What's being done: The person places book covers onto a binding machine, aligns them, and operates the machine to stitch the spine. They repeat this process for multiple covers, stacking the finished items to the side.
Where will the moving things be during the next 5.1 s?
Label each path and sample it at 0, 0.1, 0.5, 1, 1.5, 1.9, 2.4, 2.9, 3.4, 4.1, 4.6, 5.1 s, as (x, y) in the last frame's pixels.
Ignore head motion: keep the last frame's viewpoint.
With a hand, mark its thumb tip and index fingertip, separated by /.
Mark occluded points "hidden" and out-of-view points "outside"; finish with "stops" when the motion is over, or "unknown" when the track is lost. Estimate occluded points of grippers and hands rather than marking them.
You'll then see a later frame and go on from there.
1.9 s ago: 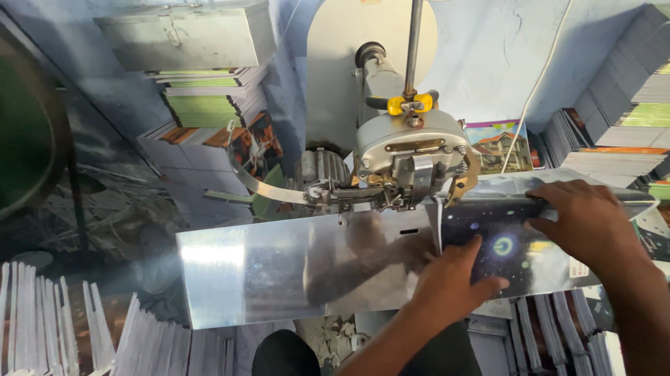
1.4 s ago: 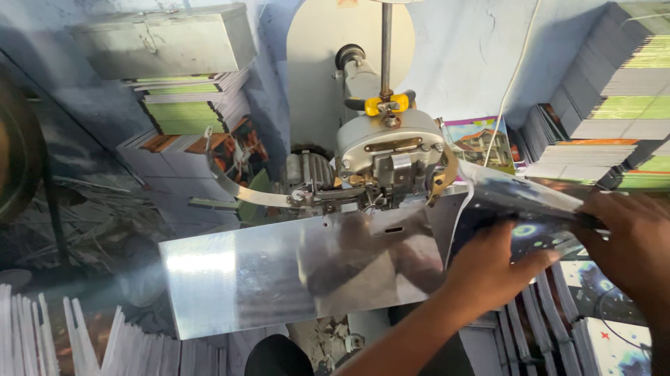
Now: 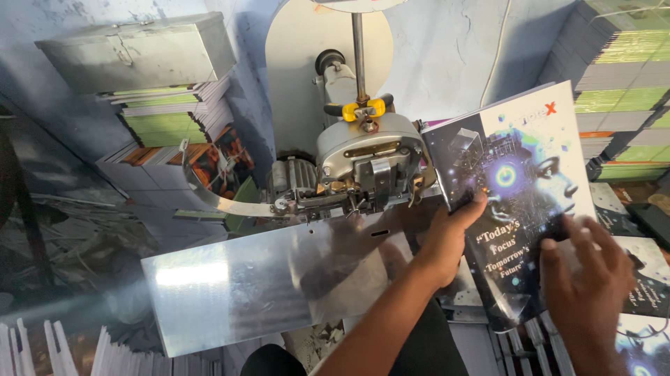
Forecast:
notebook with blue-and-white futuristic face cover: (515, 204) (521, 201) (532, 210) (545, 213) (596, 221) (542, 238) hidden hidden hidden hidden hidden hidden
left hand: (478, 198)/(487, 199) (476, 198)/(483, 202) (472, 199)/(483, 204) (500, 207)/(497, 215) (473, 218)/(459, 197) (478, 224)/(459, 201) (474, 226)/(455, 203) (474, 228)/(455, 201) (457, 227)/(446, 201) (352, 265)/(340, 231) (300, 269)/(286, 235) (169, 260)/(136, 223)
right hand: (545, 245)/(568, 220) (562, 244)/(600, 225) (591, 280)/(579, 264) (604, 295)/(597, 283) (651, 297)/(649, 293) (584, 283)/(587, 272) (543, 264)/(582, 264) (501, 196)/(520, 166) (452, 205)/(460, 183) (356, 249)/(350, 228) (305, 247)/(299, 224) (298, 250)/(298, 224)

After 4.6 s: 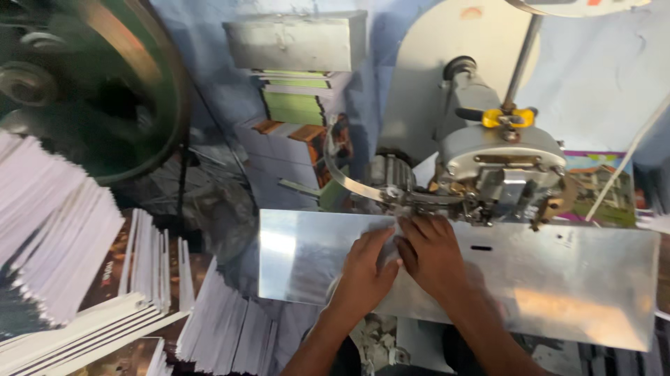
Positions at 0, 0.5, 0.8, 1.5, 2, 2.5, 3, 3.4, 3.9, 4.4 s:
notebook with blue-and-white futuristic face cover: hidden outside outside outside outside outside outside (6, 185) (237, 206) (314, 221)
left hand: (397, 262)/(390, 227) (299, 221)/(286, 183) (155, 177)/(122, 136) outside outside outside (91, 226)/(82, 184) (188, 245)/(177, 204) (265, 213)/(254, 175) (306, 186)/(305, 142)
right hand: (402, 244)/(402, 221) (394, 245)/(400, 220) (394, 246)/(399, 220) (391, 247)/(398, 220) (392, 247)/(398, 220) (315, 263)/(318, 242) (84, 153)/(65, 178) (178, 185)/(167, 186) (318, 212)/(308, 205) (382, 229)/(368, 220)

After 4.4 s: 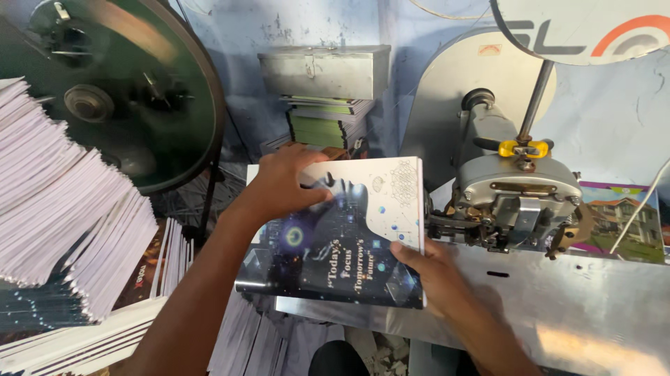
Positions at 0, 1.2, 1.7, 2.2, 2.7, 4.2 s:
notebook with blue-and-white futuristic face cover: (333, 232) (378, 260) (365, 259) (331, 257) (288, 254) (297, 259)
left hand: (327, 199)/(329, 157) (302, 210)/(298, 199) (286, 267)/(292, 248) (267, 296)/(268, 270) (227, 297)/(232, 267) (242, 227)/(246, 226)
right hand: (397, 245)/(384, 235) (451, 280)/(438, 265) (437, 275)/(426, 263) (430, 263)/(418, 237) (387, 315)/(369, 287) (352, 247)/(349, 245)

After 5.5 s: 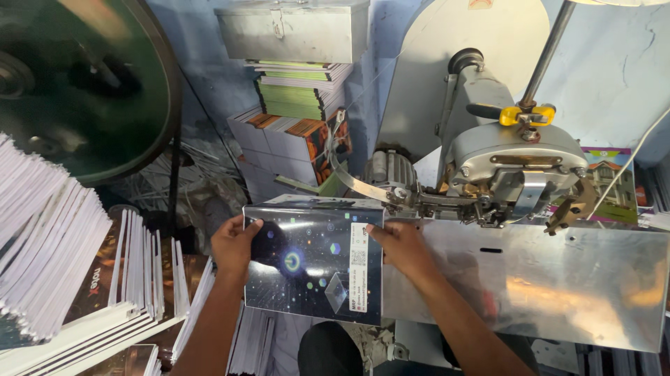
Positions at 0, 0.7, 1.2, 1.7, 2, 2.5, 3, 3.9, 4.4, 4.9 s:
notebook with blue-and-white futuristic face cover: (312, 259) (323, 261) (368, 270) (411, 273) (433, 274) (443, 276) (442, 276) (479, 278) (492, 280) (498, 281)
left hand: (259, 223)/(252, 215) (270, 223)/(261, 218) (313, 224)/(296, 223) (352, 226)/(332, 225) (373, 229)/(355, 207) (381, 230)/(369, 211) (381, 231)/(368, 211) (411, 246)/(411, 224) (424, 249)/(424, 226) (429, 251)/(429, 226)
right hand: (370, 228)/(369, 238) (381, 230)/(383, 240) (432, 233)/(435, 246) (480, 236)/(477, 238) (500, 240)/(516, 250) (509, 246)/(513, 216) (511, 246)/(515, 216) stops

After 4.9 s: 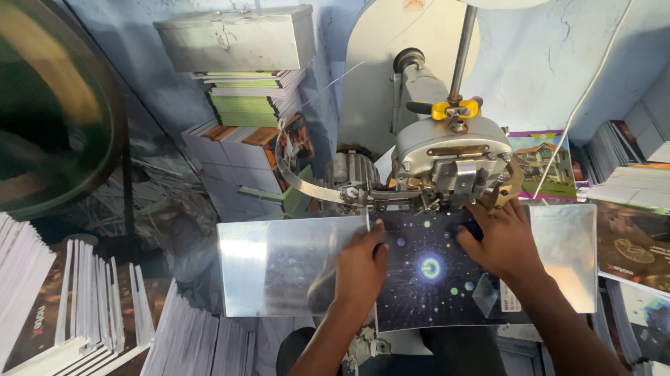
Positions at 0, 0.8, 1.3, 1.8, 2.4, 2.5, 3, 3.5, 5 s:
notebook with blue-and-white futuristic face cover: (450, 267) (503, 263) (510, 266) (514, 262) (554, 255) (561, 253) (598, 247) (642, 240) outside
left hand: (385, 246)/(382, 222) (433, 246)/(430, 217) (440, 248)/(436, 218) (443, 253)/(438, 216) (472, 283)/(465, 242) (486, 283)/(481, 243) (633, 287)/(598, 275) outside/(669, 270) (573, 239)/(566, 224)
right hand: (460, 232)/(465, 203) (467, 230)/(475, 202) (473, 229)/(482, 203) (496, 236)/(491, 205) (556, 228)/(557, 199) (566, 227)/(570, 204) (643, 254)/(650, 239) (668, 315)/outside outside

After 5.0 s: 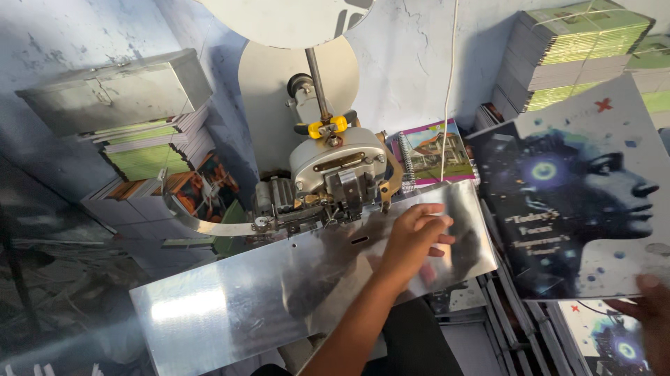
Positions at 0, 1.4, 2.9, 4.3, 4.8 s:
left hand: (443, 221)/(442, 209) (408, 245)/(412, 238) (306, 272)/(297, 252) outside outside
right hand: (614, 278)/(617, 272) (518, 264)/(536, 259) (353, 265)/(349, 239) (276, 274)/(268, 248) (271, 276)/(266, 245)

